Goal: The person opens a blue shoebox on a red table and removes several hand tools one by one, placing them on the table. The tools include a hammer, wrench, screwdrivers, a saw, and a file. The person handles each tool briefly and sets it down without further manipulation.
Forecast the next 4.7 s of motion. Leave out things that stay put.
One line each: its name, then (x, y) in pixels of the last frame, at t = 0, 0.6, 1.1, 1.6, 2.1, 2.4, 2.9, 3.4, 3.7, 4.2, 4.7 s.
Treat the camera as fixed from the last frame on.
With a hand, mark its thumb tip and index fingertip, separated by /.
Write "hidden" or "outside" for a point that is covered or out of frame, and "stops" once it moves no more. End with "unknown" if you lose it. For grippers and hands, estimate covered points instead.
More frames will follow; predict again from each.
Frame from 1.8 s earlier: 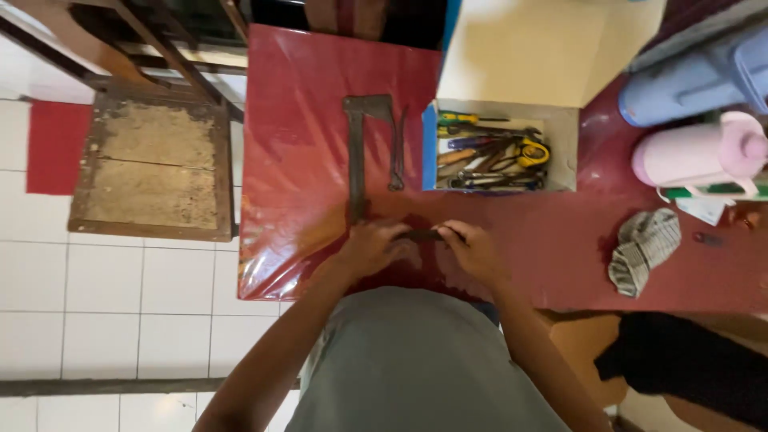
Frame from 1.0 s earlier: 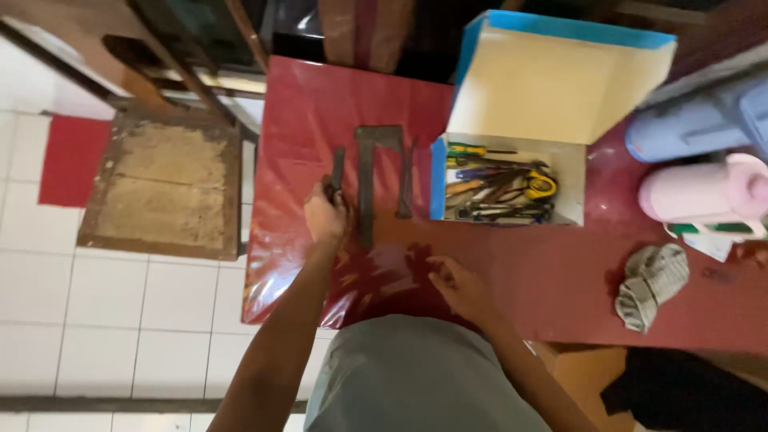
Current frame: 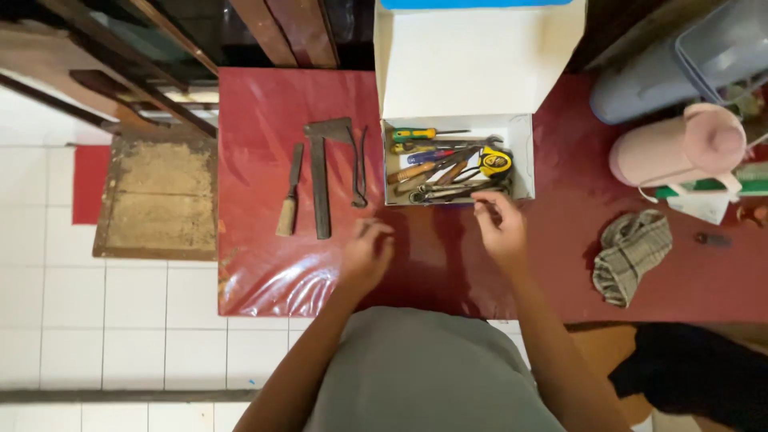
steel combination wrench: (449, 143) (449, 143) (457, 136) (495, 216) (479, 218) (469, 228) (441, 232) (369, 232) (334, 220) (322, 210) (326, 197)
left hand: (387, 236)/(384, 226) (453, 227)/(452, 219) (444, 232)/(445, 224) (469, 205)/(471, 188) (437, 203)/(444, 189) (429, 209)/(440, 199) (407, 213)/(418, 205) (360, 219)/(364, 198) (344, 227)/(346, 204) (334, 220)/(335, 198) (345, 232)/(351, 215)
right hand: (476, 202)/(474, 192) (475, 158)/(477, 129) (486, 137)/(482, 136) (509, 245)/(496, 242) (519, 239)/(517, 234) (502, 246)/(502, 226) (482, 252)/(470, 244) (411, 267)/(400, 254) (360, 268)/(355, 249) (343, 267)/(340, 244) (348, 248)/(350, 227)

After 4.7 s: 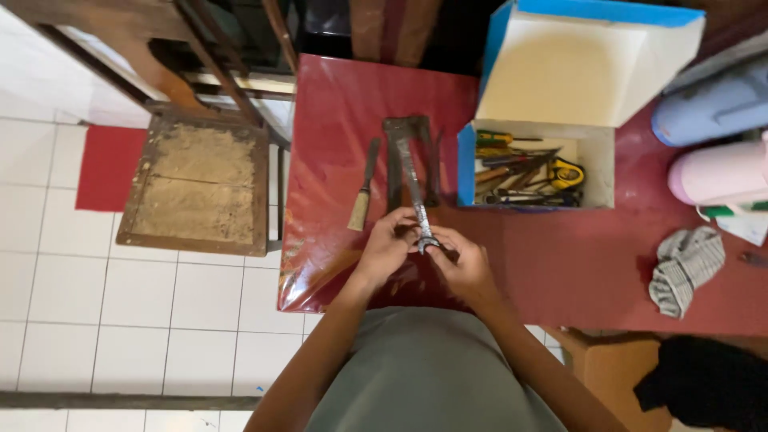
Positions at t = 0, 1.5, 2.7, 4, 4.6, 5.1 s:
steel combination wrench: (415, 194) (393, 189) (345, 175) (348, 166) stops
left hand: (419, 232)/(425, 215) (390, 232)/(394, 209) (337, 215)/(337, 193) (468, 228)/(476, 215) (507, 197)/(501, 180) (512, 196)/(498, 186)
right hand: (430, 248)/(431, 226) (410, 249)/(401, 241) (441, 256)/(434, 247) (536, 257)/(530, 247) (563, 150)/(561, 135) (537, 152)/(534, 135)

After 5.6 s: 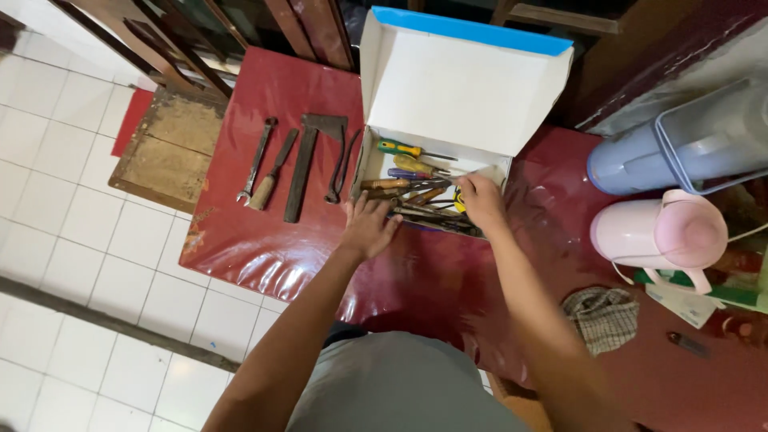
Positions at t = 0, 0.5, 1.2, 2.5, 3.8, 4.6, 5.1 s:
yellow-handled screwdriver: (427, 168) (374, 219) (308, 229) (292, 235) (228, 234) (222, 186) (228, 173)
left hand: (398, 219)/(390, 206) (350, 196)/(363, 198) (274, 213)/(291, 201) (248, 225)/(270, 229) (203, 243)/(217, 227) (218, 203)/(218, 206) (224, 191)/(217, 191)
right hand: (461, 180)/(457, 183) (415, 262)/(402, 262) (391, 258)/(395, 250) (371, 249)/(372, 244) (304, 229)/(307, 222) (260, 244)/(263, 238) (285, 252)/(292, 244)

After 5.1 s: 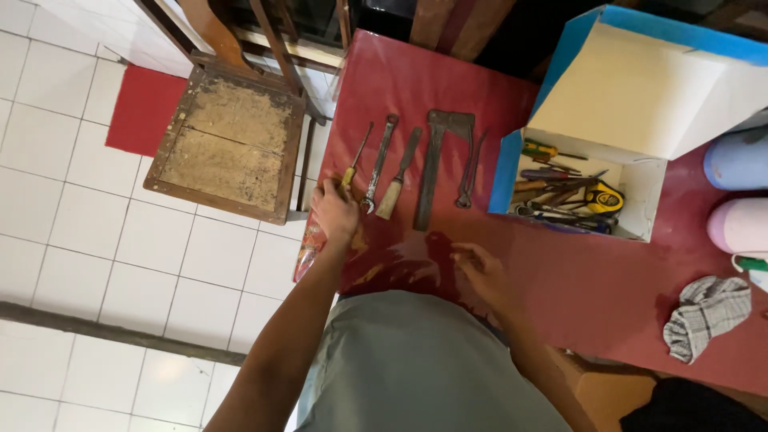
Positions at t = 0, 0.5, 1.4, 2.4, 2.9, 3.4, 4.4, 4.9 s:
yellow-handled screwdriver: (353, 166) (361, 166) (374, 161) stops
long wooden-handled file: (578, 190) (578, 190) (578, 190) (578, 190) (615, 201) (650, 239) (641, 274) (640, 275)
left hand: (347, 186)/(335, 186) (364, 198)/(338, 187) (558, 268)/(558, 256) (583, 246)/(582, 236) (588, 221)/(587, 209) (593, 225)/(598, 230) (584, 266)/(583, 268) (578, 274)/(584, 267)
right hand: (459, 255)/(454, 246) (470, 259)/(465, 249) (629, 238)/(625, 231) (586, 190)/(588, 183) (636, 219)/(629, 216) (683, 260)/(687, 249) (683, 272)/(677, 263) (687, 274)/(682, 266)

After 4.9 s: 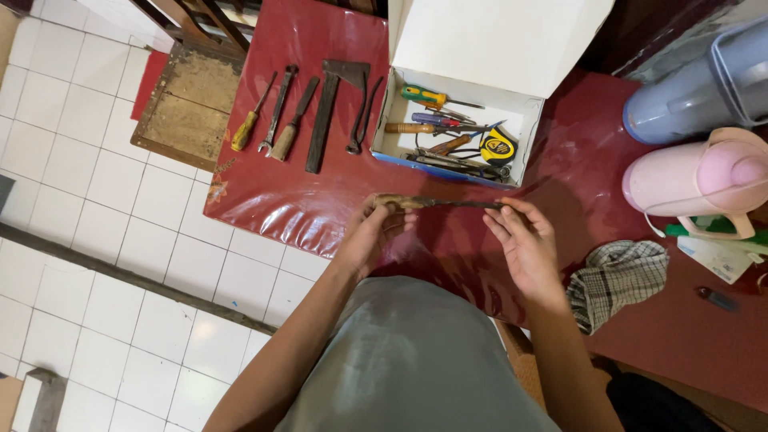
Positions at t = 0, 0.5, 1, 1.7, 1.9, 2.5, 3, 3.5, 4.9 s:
long wooden-handled file: (434, 203) (447, 213) (396, 220) (295, 216) (280, 204) (274, 173) (267, 174) (268, 171) (274, 174)
left hand: (387, 205)/(397, 199) (398, 207)/(404, 226) (358, 223)/(362, 216) (259, 203)/(258, 192) (247, 193)/(246, 179) (238, 163)/(243, 156) (236, 167)/(236, 165) (237, 166)/(232, 160) (379, 197)/(415, 176)
right hand: (507, 211)/(504, 202) (518, 214)/(510, 207) (463, 221)/(456, 219) (345, 228)/(346, 226) (322, 215)/(325, 215) (320, 180)/(323, 181) (313, 186)/(314, 186) (315, 185)/(318, 185) (412, 227)/(397, 180)

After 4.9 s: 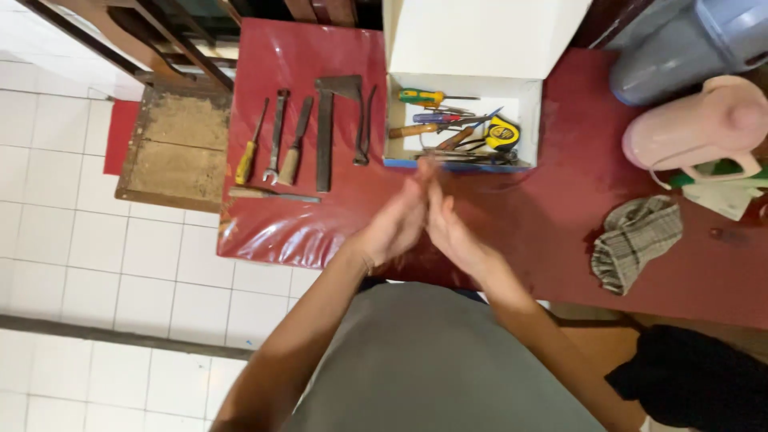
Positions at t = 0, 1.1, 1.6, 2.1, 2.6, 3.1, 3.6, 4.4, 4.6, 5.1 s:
blue and red screwdriver: (446, 118) (446, 118) (446, 118) (446, 118) (465, 126) (480, 152) (465, 186) (443, 183) (450, 190) (417, 206)
left hand: (410, 184)/(434, 161) (413, 168)/(419, 164) (426, 148)/(430, 146) (426, 149)/(429, 145) (426, 149)/(430, 150) (430, 154)/(436, 154) (442, 194)/(443, 187) (391, 202)/(386, 182) (394, 201)/(394, 195) (363, 217)/(366, 213)
right hand: (453, 206)/(418, 167) (516, 164)/(501, 173) (477, 118)/(478, 105) (478, 125)/(480, 116) (483, 130)/(485, 124) (518, 147)/(499, 144) (503, 165)/(488, 168) (496, 180)/(484, 172) (502, 182)/(492, 182) (470, 195)/(473, 198)

